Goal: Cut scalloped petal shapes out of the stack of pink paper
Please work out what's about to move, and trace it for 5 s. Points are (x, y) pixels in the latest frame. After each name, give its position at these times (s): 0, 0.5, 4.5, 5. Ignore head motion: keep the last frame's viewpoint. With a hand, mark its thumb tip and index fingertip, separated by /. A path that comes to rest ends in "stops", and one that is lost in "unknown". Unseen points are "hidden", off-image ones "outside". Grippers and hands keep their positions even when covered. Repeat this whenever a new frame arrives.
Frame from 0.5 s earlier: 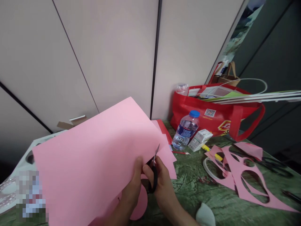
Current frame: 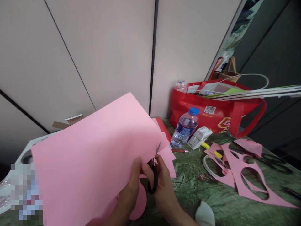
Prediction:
large pink paper sheet: (95, 158) (96, 157) hidden (103, 159)
right hand: (140, 165)/(145, 159) (142, 163)/(147, 160) (148, 156)/(151, 159) (148, 156)/(151, 160)

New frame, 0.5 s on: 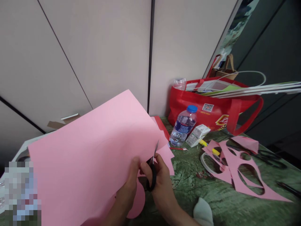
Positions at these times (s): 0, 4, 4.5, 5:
large pink paper sheet: (93, 157) hidden (100, 159) hidden
right hand: (139, 162)/(145, 159) (146, 155)/(149, 158) stops

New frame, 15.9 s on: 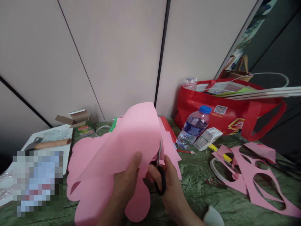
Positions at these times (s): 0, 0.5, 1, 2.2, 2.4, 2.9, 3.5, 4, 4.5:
black-handled scissors: (159, 166) hidden hidden (156, 168) (155, 168) (153, 170) (156, 169) stops
left hand: (140, 153)/(136, 150) (138, 150)/(135, 147) (137, 151)/(135, 149) (136, 152)/(134, 150) (134, 151)/(131, 148) (133, 151)/(128, 148) (138, 152)/(135, 148) (138, 153)/(135, 151) (139, 152)/(133, 147)

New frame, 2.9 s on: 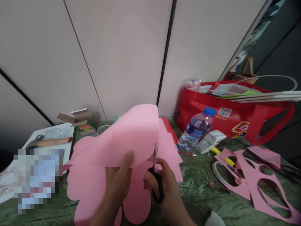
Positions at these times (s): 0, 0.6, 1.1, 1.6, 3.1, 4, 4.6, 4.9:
left hand: (135, 152)/(130, 148) (140, 154)/(136, 149) (140, 154)/(137, 152) (141, 153)/(135, 148) (137, 152)/(132, 147) (134, 152)/(128, 143) (133, 150)/(127, 140) (132, 150)/(128, 140)
right hand: (144, 171)/(151, 164) (144, 172)/(153, 157) (144, 171)/(154, 155) (143, 170)/(154, 155) (144, 172)/(151, 156) (145, 173)/(151, 156) stops

